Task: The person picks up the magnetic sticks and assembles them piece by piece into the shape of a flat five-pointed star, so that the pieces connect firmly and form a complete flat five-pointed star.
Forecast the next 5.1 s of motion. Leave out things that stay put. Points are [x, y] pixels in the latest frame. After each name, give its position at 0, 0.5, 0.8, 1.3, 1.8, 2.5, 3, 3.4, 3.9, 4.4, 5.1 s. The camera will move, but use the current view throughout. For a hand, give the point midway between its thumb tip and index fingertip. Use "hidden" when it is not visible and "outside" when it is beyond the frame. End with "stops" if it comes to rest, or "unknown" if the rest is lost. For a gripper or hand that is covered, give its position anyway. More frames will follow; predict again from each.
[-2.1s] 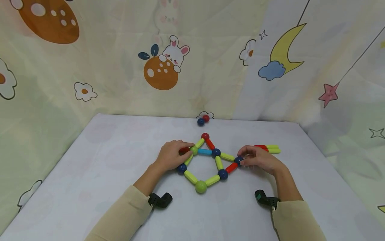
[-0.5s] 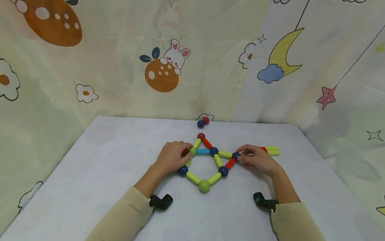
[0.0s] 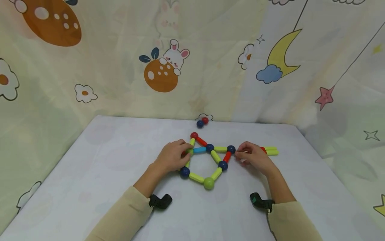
magnetic stick-and-ball star frame: [203, 164] [207, 165] [210, 164] [211, 165] [209, 163] [207, 165] [207, 165] [207, 165] [207, 165] [208, 165] hidden
red magnetic stick: [261, 152] [261, 152] [261, 152] [261, 152] [261, 152] [261, 152] [261, 152] [261, 152] [259, 154] [254, 149] [236, 150]
left hand: [193, 152] [193, 156] [194, 158] [194, 162] [198, 153] stops
right hand: [237, 153] [229, 156] [230, 155] [230, 153] [225, 151] [221, 152] [244, 143] [262, 147] [262, 157] [256, 152] [238, 152]

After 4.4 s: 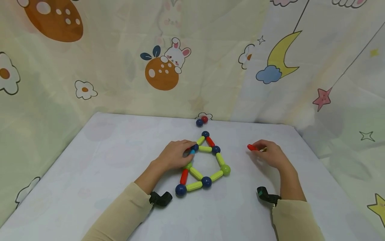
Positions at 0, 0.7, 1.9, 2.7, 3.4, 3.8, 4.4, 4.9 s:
red magnetic stick: [253, 148] [236, 149] [226, 153] stops
lime green magnetic stick: [270, 152] [270, 152] [270, 152] [270, 152] [270, 152] [269, 151] [265, 152] [262, 149]
right hand: [255, 151] [237, 151] [231, 153] [251, 145] [269, 147] [273, 151] [269, 153] [265, 149]

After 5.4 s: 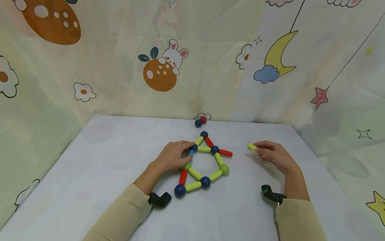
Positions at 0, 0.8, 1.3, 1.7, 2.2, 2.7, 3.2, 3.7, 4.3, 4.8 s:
lime green magnetic stick: [254, 147] [241, 155] [235, 162] [234, 165] [231, 163] stops
right hand: [257, 148] [244, 156] [239, 162] [237, 163] [236, 159] [235, 148] [224, 131] [213, 122] [203, 122] [200, 122]

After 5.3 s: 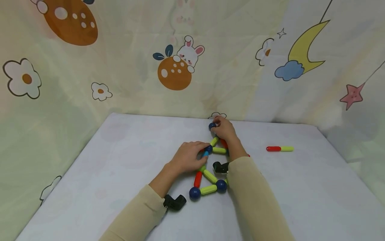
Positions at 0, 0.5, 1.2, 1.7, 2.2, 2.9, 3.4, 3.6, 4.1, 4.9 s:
dark blue magnetic ball: [212, 126] [213, 126] [223, 122] [230, 122] [242, 130] [254, 145] [258, 156] [258, 158] [258, 159] [255, 158]
right hand: [215, 125] [215, 125] [225, 120] [233, 119] [244, 127] [255, 144] [259, 155] stops

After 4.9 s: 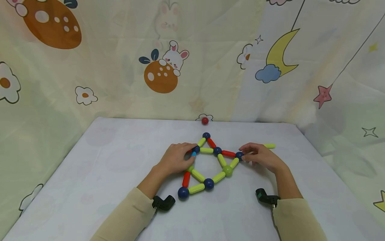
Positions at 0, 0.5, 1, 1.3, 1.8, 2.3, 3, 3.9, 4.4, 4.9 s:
red magnetic stick: [229, 154] [228, 153] [226, 151] [223, 148] [220, 145] [218, 145] [212, 142] [205, 141] stops
lime green magnetic stick: [234, 163] [234, 162] [232, 160] [230, 156] [228, 151] [228, 150] [221, 146] [215, 143] [212, 142] [212, 142]
dark blue magnetic ball: [239, 156] [239, 155] [237, 152] [234, 149] [229, 143] [227, 142] [219, 138] [209, 135] [206, 135] [206, 135]
right hand: [242, 154] [243, 154] [241, 152] [240, 152] [234, 157] [233, 161] [231, 155] [226, 152] [230, 149] [259, 145]

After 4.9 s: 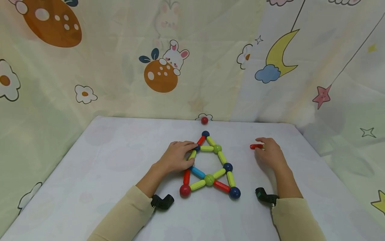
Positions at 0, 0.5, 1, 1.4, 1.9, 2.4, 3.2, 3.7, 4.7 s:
red magnetic stick: [256, 147] [254, 148] [250, 143] [246, 143] [236, 146] [230, 149] stops
lime green magnetic stick: [266, 148] [264, 150] [259, 147] [256, 147] hidden hidden hidden [250, 150] [248, 149]
right hand: [258, 145] [258, 150] [252, 145] [248, 144] [238, 148] [232, 151] [233, 149] [253, 144] [252, 152]

